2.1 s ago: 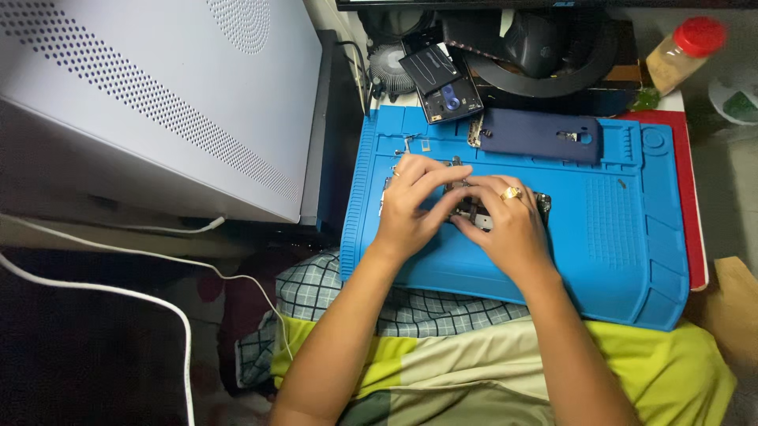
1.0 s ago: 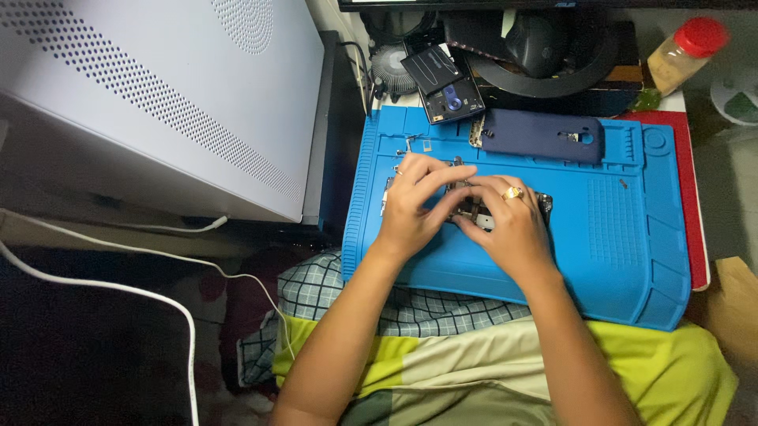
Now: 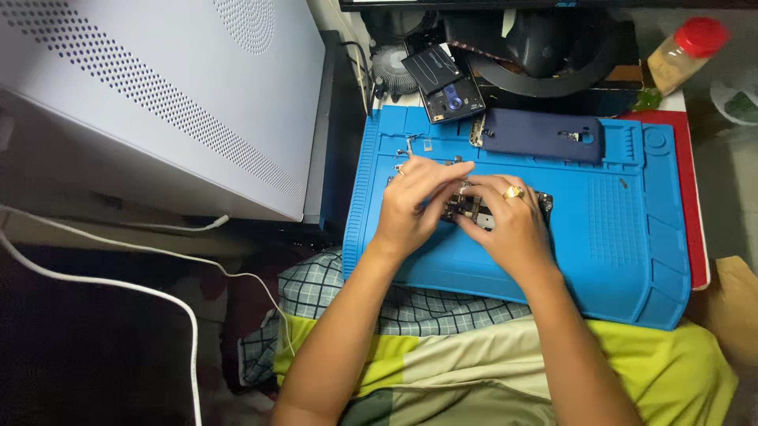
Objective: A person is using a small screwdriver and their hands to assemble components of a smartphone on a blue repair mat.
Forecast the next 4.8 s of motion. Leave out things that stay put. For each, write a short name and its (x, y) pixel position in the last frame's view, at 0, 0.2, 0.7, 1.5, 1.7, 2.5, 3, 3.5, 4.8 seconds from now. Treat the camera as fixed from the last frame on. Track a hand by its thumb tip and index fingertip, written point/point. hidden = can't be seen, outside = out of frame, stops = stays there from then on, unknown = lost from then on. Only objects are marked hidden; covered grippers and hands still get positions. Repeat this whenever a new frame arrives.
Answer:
small gold screwdriver: (400, 170) (401, 170) (410, 173) (425, 177) (425, 177) (425, 175) (425, 176) (414, 177) (440, 216)
left hand: (461, 181)/(471, 166) (462, 183)/(472, 165) (456, 180)/(470, 160) (430, 166)/(436, 143) (431, 168)/(437, 144) (425, 164)/(428, 141) (422, 163)/(423, 140) (411, 159)/(412, 136) (468, 214)/(472, 217)
right hand: (457, 214)/(468, 194) (458, 214)/(466, 195) (453, 220)/(462, 203) (452, 218)/(455, 206) (452, 219)/(456, 205) (465, 225)/(472, 188) (466, 221)/(478, 198) (472, 225)/(476, 188) (480, 241)/(487, 173)

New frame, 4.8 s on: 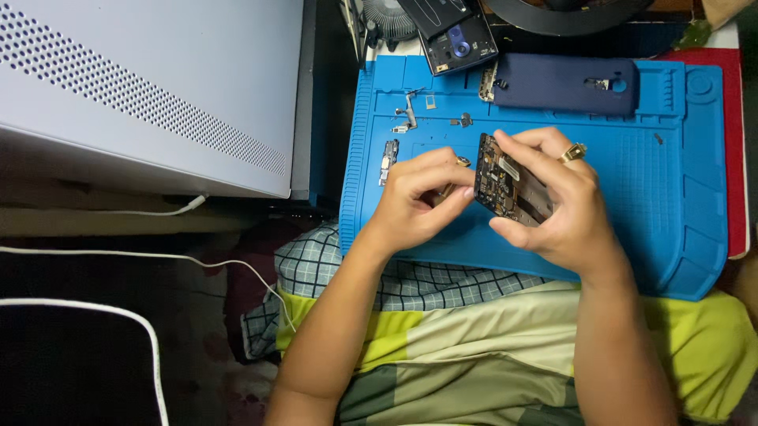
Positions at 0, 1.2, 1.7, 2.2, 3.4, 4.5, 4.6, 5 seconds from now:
opened smartphone chassis: (519, 185) (521, 170) (524, 168) (524, 167) (518, 166) (505, 172) stops
small gold screwdriver: (443, 189) (425, 135) (420, 128) (416, 120) (390, 120) (411, 133) (418, 135) (428, 141)
left hand: (475, 186)/(480, 189) (432, 141)/(438, 118) (433, 140)/(419, 89) (429, 138)/(450, 132) (396, 118)/(368, 85) (417, 123)/(393, 95) (424, 127)/(401, 98) (431, 130)/(408, 98)
right hand: (489, 216)/(498, 137) (487, 196)/(490, 133) (488, 192)/(495, 133) (488, 188)/(502, 127) (480, 193)/(492, 133) (453, 178)/(460, 154) (455, 173)/(462, 158) (459, 169)/(465, 172)

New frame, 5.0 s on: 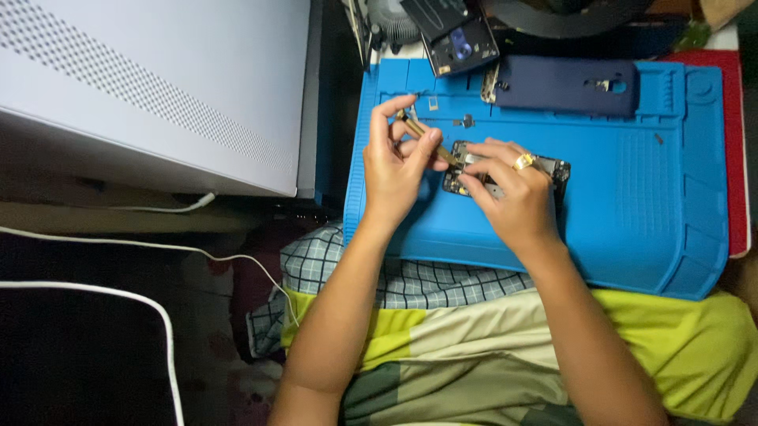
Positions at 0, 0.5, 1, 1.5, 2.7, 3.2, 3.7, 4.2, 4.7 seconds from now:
left hand: (433, 131)/(411, 100) (438, 135)/(417, 101) (447, 139)/(426, 105) (446, 150)/(433, 115) (473, 172)/(481, 156) (467, 168)/(476, 158) (477, 175)/(478, 159) (475, 171)/(477, 161) (466, 166)/(475, 156)
right hand: (461, 169)/(467, 172) (463, 168)/(473, 175) (457, 182)/(468, 152) (472, 199)/(476, 154) stops

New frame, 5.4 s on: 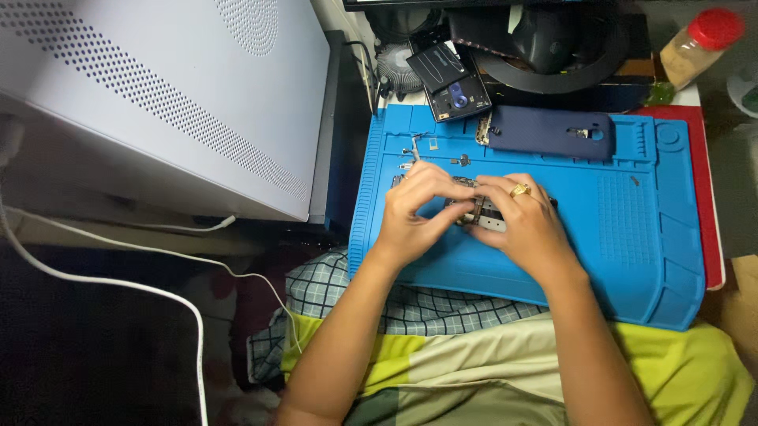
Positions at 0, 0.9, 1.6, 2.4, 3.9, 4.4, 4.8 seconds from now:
opened smartphone chassis: (496, 208) (488, 217) (511, 211) (476, 249) (498, 235) (498, 227) (506, 226)
left hand: (474, 203)/(474, 192) (467, 198)/(472, 190) (501, 188)/(516, 179) (468, 228)/(472, 228) (472, 228)/(474, 221) (469, 218)/(478, 210) (376, 177)/(378, 152)
right hand: (472, 228)/(474, 193) (467, 227)/(478, 193) (488, 203)/(497, 169) (465, 237)/(473, 212) (470, 245)/(475, 210) (469, 238)/(476, 203) (510, 254)/(512, 201)

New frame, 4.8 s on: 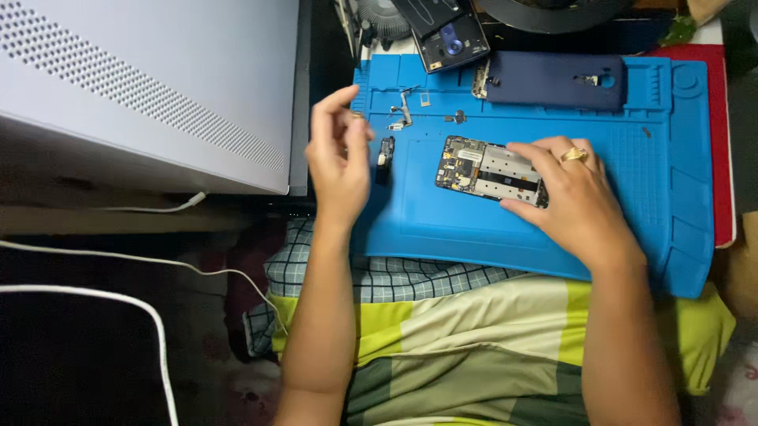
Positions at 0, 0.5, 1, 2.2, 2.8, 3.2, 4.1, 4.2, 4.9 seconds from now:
opened smartphone chassis: (503, 173) (500, 181) (510, 149) (511, 187) (505, 191) stops
small gold screwdriver: (358, 120) (425, 162) hidden hidden hidden hidden (432, 180) stops
small black circuit board: hidden hidden hidden (658, 181) (638, 168) (618, 158) (478, 188) (474, 194) (458, 172)
left hand: (355, 122)/(355, 91) (451, 174)/(452, 153) (475, 168)/(476, 163) (400, 146)/(394, 141) (397, 144)/(400, 142) (431, 166)/(435, 148) (461, 176)/(479, 164) (462, 185)/(474, 163) (463, 190)/(464, 149)
right hand: (508, 205)/(511, 145) (508, 203)/(501, 156) (531, 164)/(558, 119) (481, 222)/(470, 152) (632, 175)/(640, 166) (618, 154)/(619, 154) (480, 192)/(478, 201) (471, 196)/(468, 208) (467, 197)/(471, 178)

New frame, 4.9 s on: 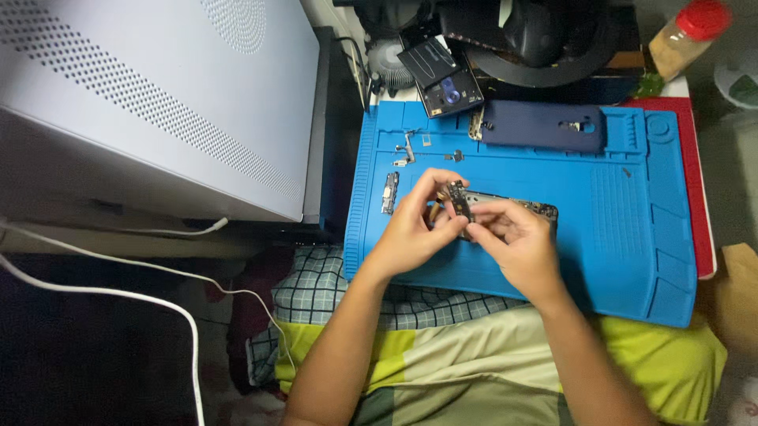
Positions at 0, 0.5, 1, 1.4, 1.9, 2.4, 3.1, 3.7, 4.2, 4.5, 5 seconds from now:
small gold screwdriver: (434, 211) (436, 220) (412, 197) (417, 194) (425, 194) (433, 201) hidden hidden hidden hidden (387, 197)
small black circuit board: (459, 202) (472, 220) (434, 203) (441, 205) (452, 207) stops
narrow black and silver speaker module: (390, 193) (390, 193) (390, 193) (390, 193) (390, 193) (390, 193) (390, 193) (390, 193) (385, 201) (388, 196) (415, 203)
left hand: (464, 219)/(465, 182) (460, 232)/(469, 215) (435, 205)/(440, 176) (442, 199)/(440, 186) (452, 199)/(450, 186) (456, 201)/(457, 186) (451, 210)/(451, 193) (398, 231)/(400, 181) (386, 226)/(401, 184) (387, 222)/(391, 182) (412, 204)/(414, 170)
right hand: (468, 226)/(471, 209) (492, 209)/(485, 200) (477, 246)/(475, 196) (483, 239)/(474, 198) (469, 232)/(463, 205) (469, 231)/(461, 215) (469, 230)/(457, 220) (470, 234)/(459, 219) (470, 233)/(458, 211) (470, 234)/(460, 209) (471, 215)/(464, 196)

